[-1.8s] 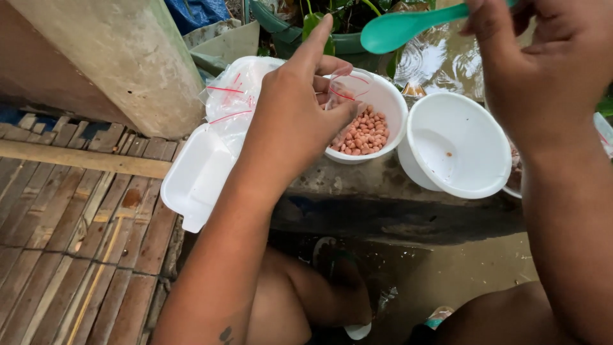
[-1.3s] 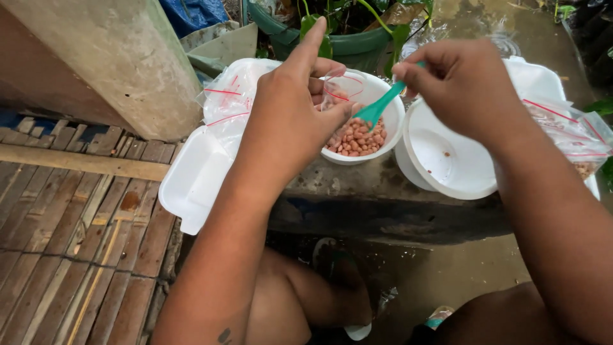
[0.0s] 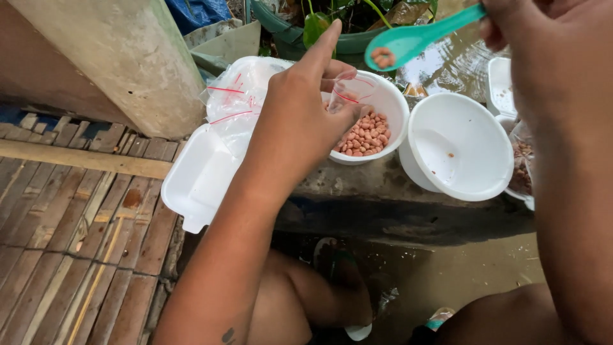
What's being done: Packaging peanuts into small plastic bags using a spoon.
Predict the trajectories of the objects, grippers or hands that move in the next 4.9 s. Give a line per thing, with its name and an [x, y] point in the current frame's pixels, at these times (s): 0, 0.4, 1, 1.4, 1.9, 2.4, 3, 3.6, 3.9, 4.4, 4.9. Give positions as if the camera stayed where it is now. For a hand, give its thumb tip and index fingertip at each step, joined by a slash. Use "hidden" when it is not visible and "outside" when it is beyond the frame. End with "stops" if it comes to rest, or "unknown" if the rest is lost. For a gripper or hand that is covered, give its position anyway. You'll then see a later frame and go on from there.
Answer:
teal plastic spoon: [424, 36] [423, 24] [392, 100] [422, 63] [395, 43] [384, 87] [409, 80] [383, 56] [417, 56] [400, 102] [400, 102]
small clear zip bag with red stripe: [349, 100] [345, 103] [344, 102] [345, 101] [345, 98] [344, 102] [346, 103] [344, 103] [347, 104] [358, 108] [375, 106]
left hand: [357, 115]/[335, 25] [348, 111]/[329, 22] [355, 115]/[330, 23] [354, 113]/[330, 23] [352, 112]/[326, 23] [353, 113]/[329, 24] [357, 117]/[330, 28] [354, 115]/[328, 29] [356, 111]/[333, 31] [345, 114]/[335, 8] [363, 96]/[364, 76]
right hand: outside/[487, 2] outside [414, 66]/[414, 71] [473, 11]/[470, 18] [445, 7]/[458, 9] [408, 72]/[407, 66] [448, 40]/[444, 45] [426, 29]/[441, 33] [449, 26]/[458, 26] [392, 105]/[379, 75] [398, 84]/[404, 71]

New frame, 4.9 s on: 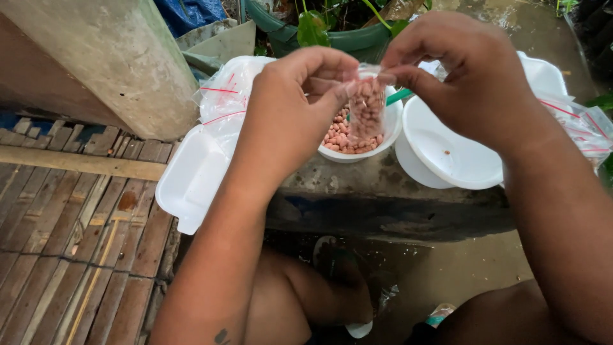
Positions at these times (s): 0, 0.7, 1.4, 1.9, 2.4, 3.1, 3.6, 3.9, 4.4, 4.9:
small clear zip bag with red stripe: [367, 103] [369, 102] [371, 104] [369, 97] [352, 82] [300, 113] [292, 107] [297, 101] [322, 97] [437, 121]
left hand: [354, 93]/[355, 73] [366, 84]/[363, 67] [368, 97]/[365, 86] [369, 93]/[363, 88] [360, 87]/[351, 78] [335, 94]/[341, 81] [335, 88]/[339, 71] [334, 74]/[325, 70] [346, 77]/[347, 63] [382, 82]/[374, 59]
right hand: [390, 80]/[395, 67] [391, 76]/[396, 66] [389, 86]/[396, 73] [389, 89]/[397, 74] [406, 69]/[408, 52] [399, 82]/[404, 73] [398, 73]/[404, 60] [411, 71]/[424, 64] [392, 96]/[389, 53] [472, 106]/[462, 98]

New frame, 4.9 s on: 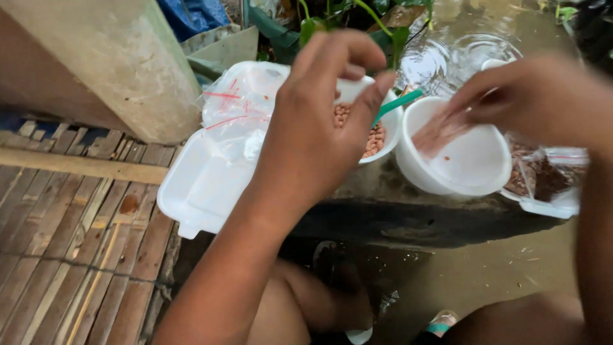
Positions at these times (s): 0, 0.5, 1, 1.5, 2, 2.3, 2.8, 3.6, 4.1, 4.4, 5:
small clear zip bag with red stripe: [441, 131] [445, 121] [445, 123] [453, 126] stops
small clear zip bag with red stripe: hidden hidden hidden hidden [241, 96] [237, 106] [239, 104] [370, 105] [403, 128] [403, 99] [387, 100]
left hand: [387, 94]/[380, 71] [410, 159]/[408, 165] [361, 135]/[379, 111] [228, 176]/[235, 135] [226, 83]/[227, 78] [238, 105]/[233, 101] [219, 89]/[220, 69] [350, 105]/[329, 32] [385, 152]/[390, 129] [369, 134]/[391, 118] [387, 100]/[389, 91]
right hand: [473, 115]/[463, 107] [476, 105]/[463, 101] [480, 109]/[474, 88] [479, 85]/[482, 65] [451, 110]/[451, 100] [407, 154]/[403, 141] [266, 180]/[261, 162] [398, 107]/[394, 77] [433, 133]/[423, 82] [426, 114]/[419, 81] [405, 79]/[416, 69]

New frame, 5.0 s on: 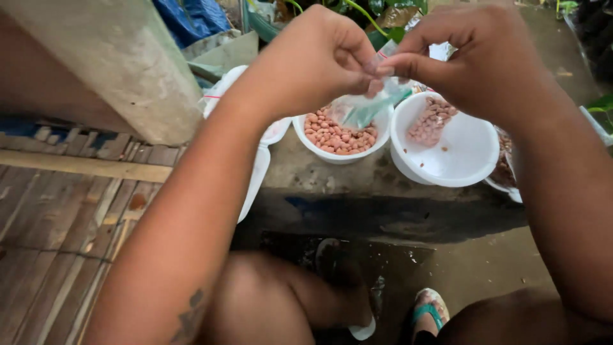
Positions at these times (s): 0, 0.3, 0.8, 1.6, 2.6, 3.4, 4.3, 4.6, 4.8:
teal plastic spoon: [375, 108] [375, 108] [375, 108] [375, 108] [375, 108] [375, 108] [367, 79] [378, 97] [379, 92]
small clear zip bag with red stripe: [372, 92] [359, 94] [344, 99] [361, 107] [358, 112] [356, 97] [334, 89] stops
left hand: [370, 91]/[371, 83] [363, 92]/[346, 78] [344, 91]/[337, 80] [359, 121]/[344, 69] [356, 127]/[369, 107] [368, 124]/[363, 80] [345, 88]/[337, 64] [347, 90]/[337, 67] [349, 98]/[340, 72]
right hand: [389, 72]/[399, 62] [388, 81]/[402, 55] [391, 77]/[389, 70] [403, 120]/[395, 119] [473, 91]/[478, 68] [452, 91]/[455, 56] [409, 93]/[391, 79] [413, 95]/[400, 86] [411, 79]/[409, 82]

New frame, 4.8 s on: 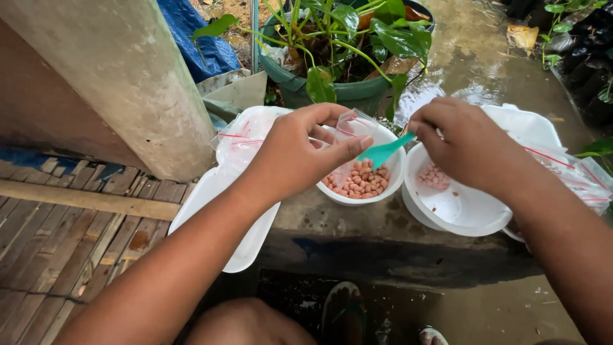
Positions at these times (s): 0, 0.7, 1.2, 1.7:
teal plastic spoon: [394, 146] [431, 95] [406, 86] [362, 138]
small clear zip bag with red stripe: [349, 142] [355, 146] [353, 145] [335, 120]
left hand: [363, 151]/[352, 123] [371, 159]/[358, 131] [369, 150]/[355, 127] [349, 121]/[340, 96]
right hand: [419, 129]/[417, 131] [477, 70]/[481, 69] [463, 69]/[463, 76] [399, 147]/[377, 137]

